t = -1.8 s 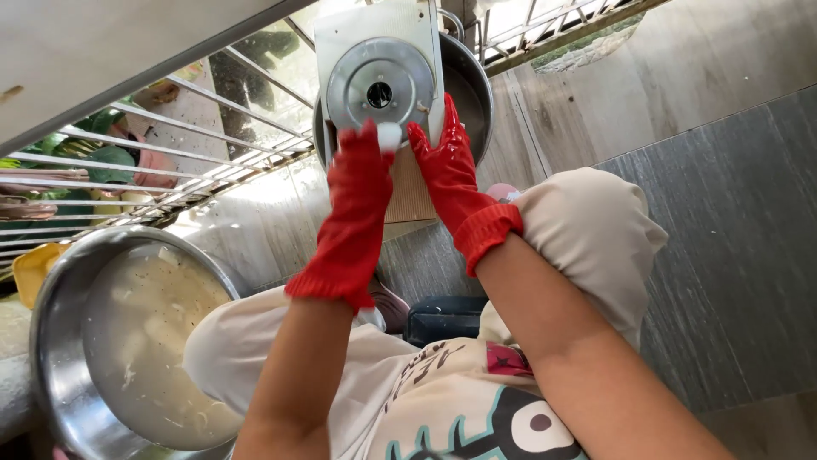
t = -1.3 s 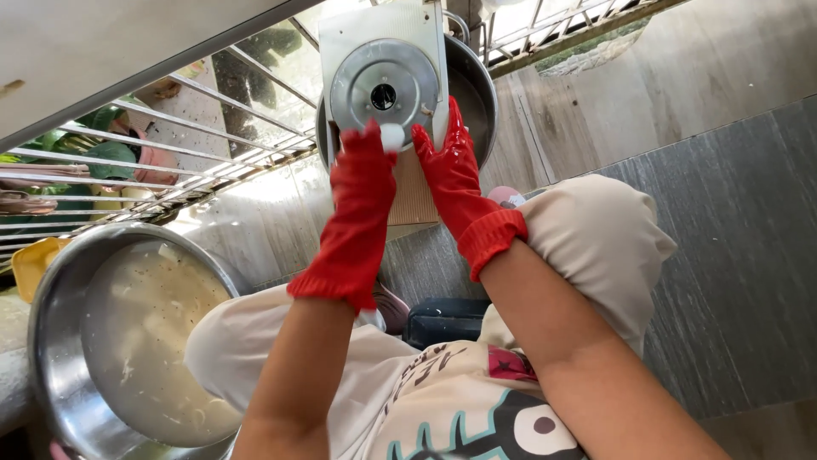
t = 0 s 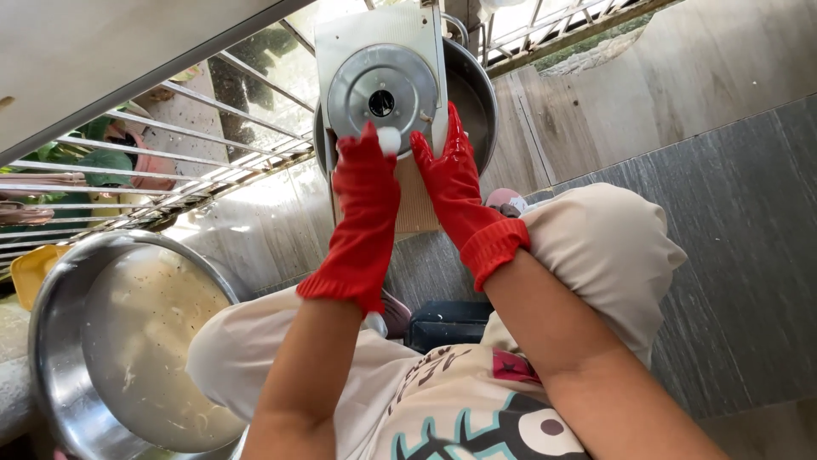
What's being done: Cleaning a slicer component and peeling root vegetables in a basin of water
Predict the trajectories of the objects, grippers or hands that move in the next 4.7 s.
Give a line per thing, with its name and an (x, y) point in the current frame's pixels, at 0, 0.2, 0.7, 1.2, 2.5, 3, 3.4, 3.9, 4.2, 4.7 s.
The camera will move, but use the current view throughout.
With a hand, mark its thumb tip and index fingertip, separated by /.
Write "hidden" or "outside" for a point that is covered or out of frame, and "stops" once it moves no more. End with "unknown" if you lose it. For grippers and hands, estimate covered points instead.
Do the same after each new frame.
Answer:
white peeled root vegetable piece: (388, 141) (389, 140) (392, 131) (392, 129) (391, 151) (393, 151) (391, 175) (392, 167) (392, 125) (380, 153)
left hand: (390, 155)/(368, 130) (390, 156)/(371, 132) (392, 146)/(374, 124) (393, 146)/(374, 118) (393, 165)/(374, 135) (394, 164)/(375, 135) (391, 190)/(375, 162) (393, 182)/(378, 159) (396, 139)/(375, 108) (380, 155)/(378, 113)

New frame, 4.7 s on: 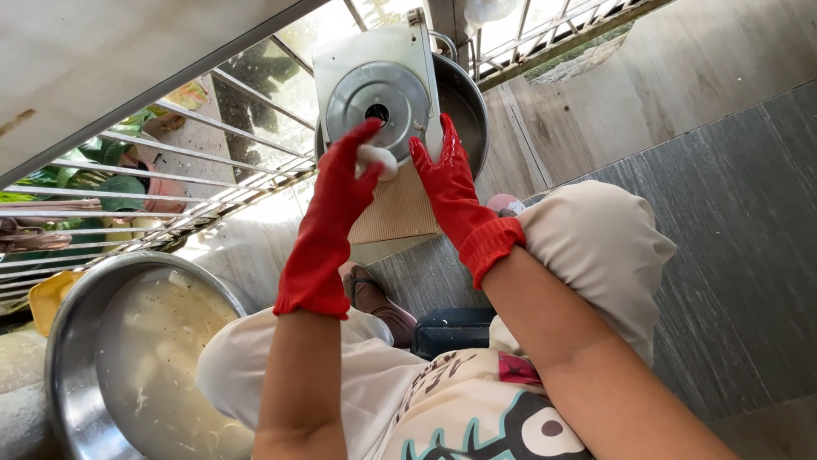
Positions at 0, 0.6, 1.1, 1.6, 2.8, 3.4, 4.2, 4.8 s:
white peeled root vegetable piece: (379, 161) (392, 177) (390, 178) (393, 176) (389, 141) (388, 136) (389, 154) (386, 134)
left hand: (380, 163)/(375, 123) (378, 125)/(380, 104) (352, 141)/(345, 117) (359, 138)/(357, 119) (355, 77)/(352, 59) (348, 71)/(337, 53) (354, 108)/(344, 86) (345, 84)/(342, 62)

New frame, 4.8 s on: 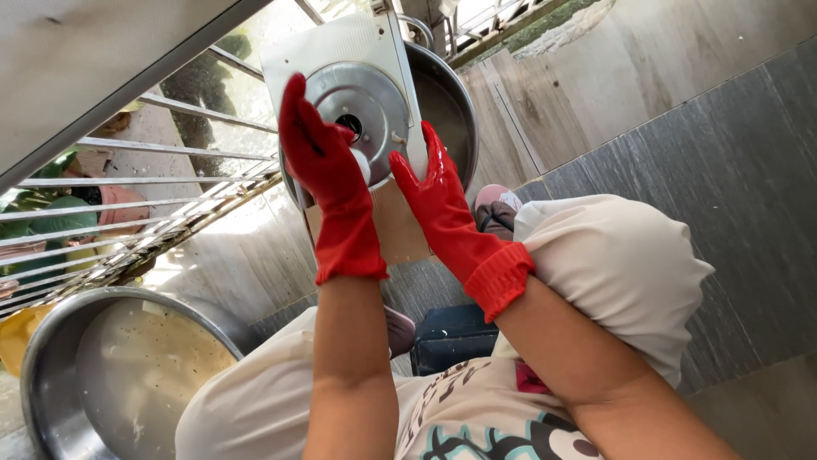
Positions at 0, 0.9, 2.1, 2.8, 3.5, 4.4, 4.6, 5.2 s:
white peeled root vegetable piece: (360, 165) (367, 205) (356, 165) (366, 179) hidden (363, 182) (358, 183) (344, 186)
left hand: (303, 111)/(295, 84) (321, 159)/(305, 131) (300, 106)/(285, 82) (314, 115)/(315, 93) (334, 163)/(325, 143) (312, 121)/(303, 100) (329, 156)/(318, 133) (333, 175)/(336, 155)

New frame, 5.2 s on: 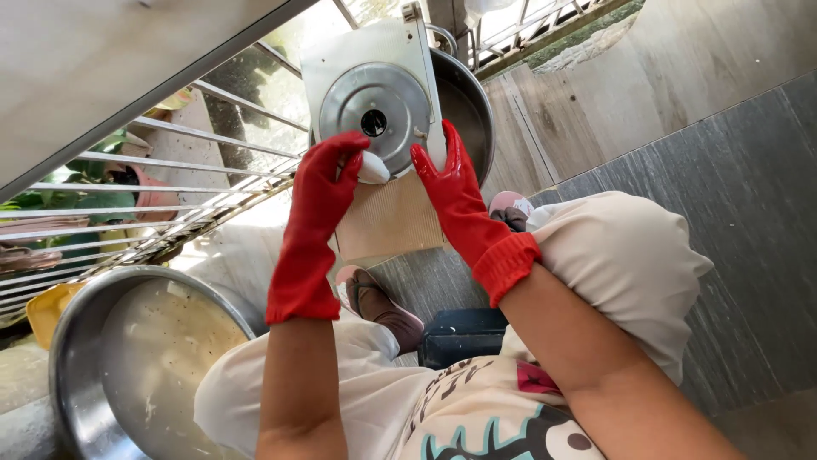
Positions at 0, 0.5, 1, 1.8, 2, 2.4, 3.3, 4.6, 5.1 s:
white peeled root vegetable piece: (370, 167) (367, 187) (372, 207) (383, 197) (386, 140) (388, 174) (393, 189) (389, 140) (387, 156)
left hand: (360, 158)/(365, 139) (355, 174)/(348, 154) (330, 175)/(317, 157) (371, 187)/(368, 149) (364, 139)/(373, 96) (371, 161)/(379, 125) (379, 178)/(390, 142) (367, 119)/(370, 86) (389, 159)/(376, 145)

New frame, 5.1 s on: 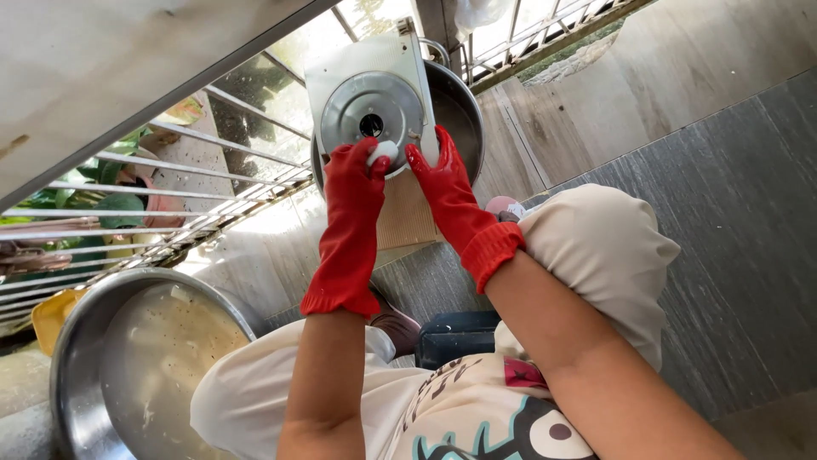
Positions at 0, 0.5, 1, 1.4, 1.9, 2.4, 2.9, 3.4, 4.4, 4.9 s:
white peeled root vegetable piece: (383, 153) (397, 181) (397, 173) (391, 193) (391, 189) (390, 187) (389, 182) (389, 180) (386, 154) (392, 153)
left hand: (384, 157)/(372, 144) (393, 191)/(388, 171) (398, 183)/(390, 166) (392, 201)/(383, 183) (394, 198)/(383, 182) (393, 196)/(382, 181) (391, 191)/(380, 176) (393, 188)/(379, 172) (389, 153)/(376, 137) (392, 156)/(380, 140)
right hand: (406, 145)/(435, 124) (410, 149)/(441, 129) (411, 146)/(440, 129) (412, 145)/(437, 128) (411, 144)/(437, 127) (412, 146)/(436, 129) (413, 146)/(436, 128) (410, 144)/(435, 127) (403, 180)/(411, 166) (401, 175)/(406, 173)

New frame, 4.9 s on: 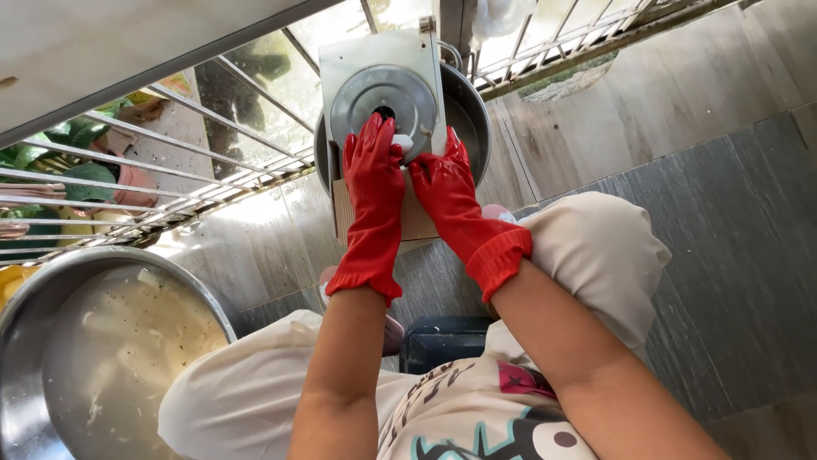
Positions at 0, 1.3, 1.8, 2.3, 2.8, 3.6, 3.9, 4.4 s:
white peeled root vegetable piece: (401, 143) (397, 169) (397, 170) (396, 166) (396, 166) (394, 151) (396, 150) (399, 156)
left hand: (401, 146)/(391, 128) (401, 176)/(388, 154) (399, 177)/(389, 154) (395, 174)/(388, 149) (394, 173)/(386, 146) (395, 156)/(383, 131) (395, 155)/(385, 127) (397, 158)/(390, 130)

